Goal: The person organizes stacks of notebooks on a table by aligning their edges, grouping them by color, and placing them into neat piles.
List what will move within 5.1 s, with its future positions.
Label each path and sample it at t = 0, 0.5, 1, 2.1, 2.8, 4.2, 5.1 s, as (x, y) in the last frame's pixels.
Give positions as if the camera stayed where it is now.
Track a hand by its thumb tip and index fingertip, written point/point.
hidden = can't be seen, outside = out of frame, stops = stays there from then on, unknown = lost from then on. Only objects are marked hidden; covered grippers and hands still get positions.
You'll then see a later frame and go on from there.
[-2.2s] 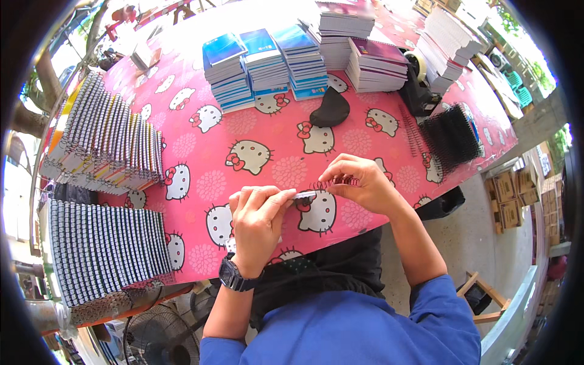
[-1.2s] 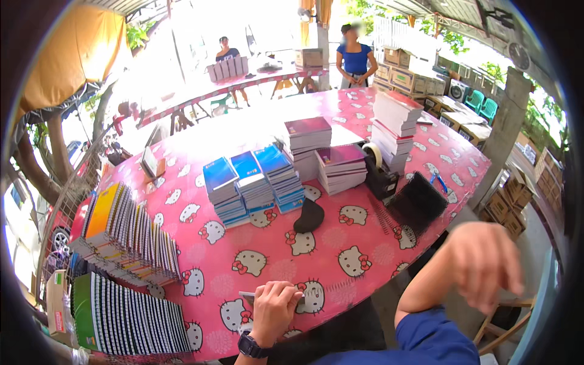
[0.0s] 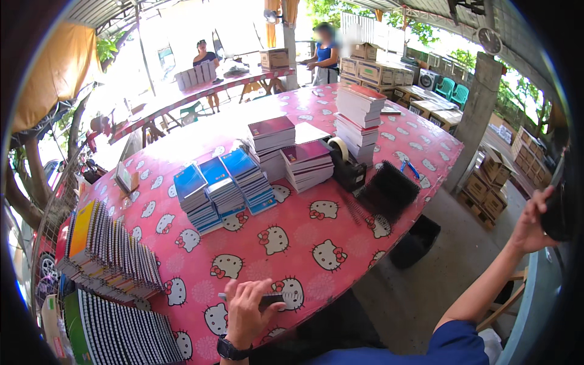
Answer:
green spiral notebook: (260, 298) (260, 297) (257, 297) (261, 295) (244, 286) outside (81, 326)
black curved tool: (557, 214) (284, 276) (280, 275) (249, 284) (283, 247) stops
left hand: (278, 301)/(269, 292) (268, 298)/(260, 296) (267, 297)/(257, 287) (234, 292)/(232, 279) (234, 292)/(229, 278) (147, 362)/(130, 363) (65, 349)/(67, 325)
right hand: (553, 246)/(552, 197) (290, 281)/(280, 273) (282, 288)/(272, 281) (254, 277)/(255, 273) (240, 299)/(233, 276) (142, 361)/(138, 349) (74, 275)/(77, 280)

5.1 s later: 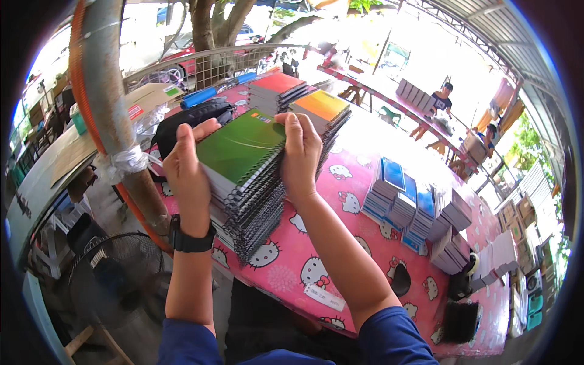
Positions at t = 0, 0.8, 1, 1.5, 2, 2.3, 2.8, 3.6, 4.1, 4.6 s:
green spiral notebook: (241, 146) (238, 148) (238, 148) (238, 148) (238, 148) (238, 148) (228, 142) (218, 115) (225, 110) (225, 110)
stack of green spiral notebooks: (245, 199) (245, 199) (245, 199) (245, 199) (245, 199) (245, 199) (241, 180) (236, 155) (222, 160) (222, 160)
left hand: (178, 127)/(209, 122) (211, 235)/(203, 224) (214, 239)/(206, 228) (218, 234)/(210, 224) (204, 252)/(191, 243) (198, 240)/(187, 227) (219, 224)/(212, 212) (194, 188)/(201, 180) (222, 254)/(223, 242) unknown
right hand: (291, 117)/(278, 121) (315, 261)/(313, 258) (317, 265)/(316, 263) (320, 261)/(320, 257) (314, 275)/(313, 270) (288, 258)/(291, 245) (251, 237)/(268, 220) (245, 213)/(257, 199) (377, 303)/(372, 296) (393, 319)/(395, 315)

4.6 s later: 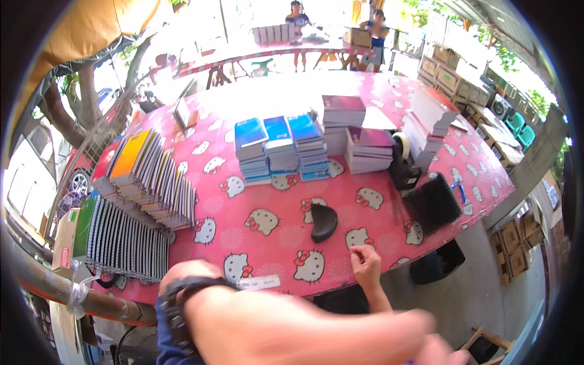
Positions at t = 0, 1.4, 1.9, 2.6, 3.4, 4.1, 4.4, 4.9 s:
stack of purple notebooks: (369, 150) (369, 151) (371, 152) (362, 154) (274, 195) (270, 182) (267, 182) (272, 183)
left hand: outside (334, 144)/(344, 154) (343, 143)/(354, 151) (342, 151)/(345, 153) (269, 221)/(243, 181) (265, 198)/(241, 173) (266, 196)/(237, 174) (254, 188)/(238, 181)
right hand: (354, 252)/(353, 248) (381, 165)/(390, 165) unknown

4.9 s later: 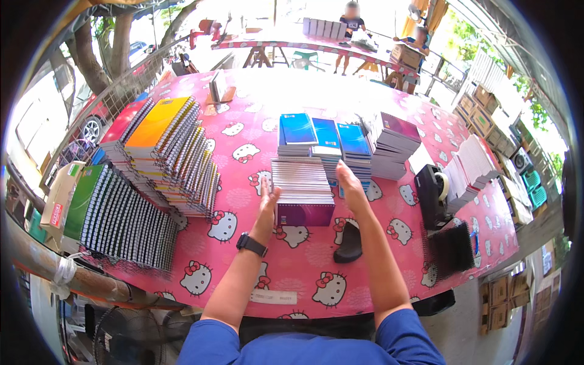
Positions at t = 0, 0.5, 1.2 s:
left hand: (285, 193)/(264, 178) (285, 182)/(269, 176) (225, 187)/(220, 184)
right hand: (334, 171)/(332, 162) (348, 168)/(318, 175) (345, 251)/(358, 224)

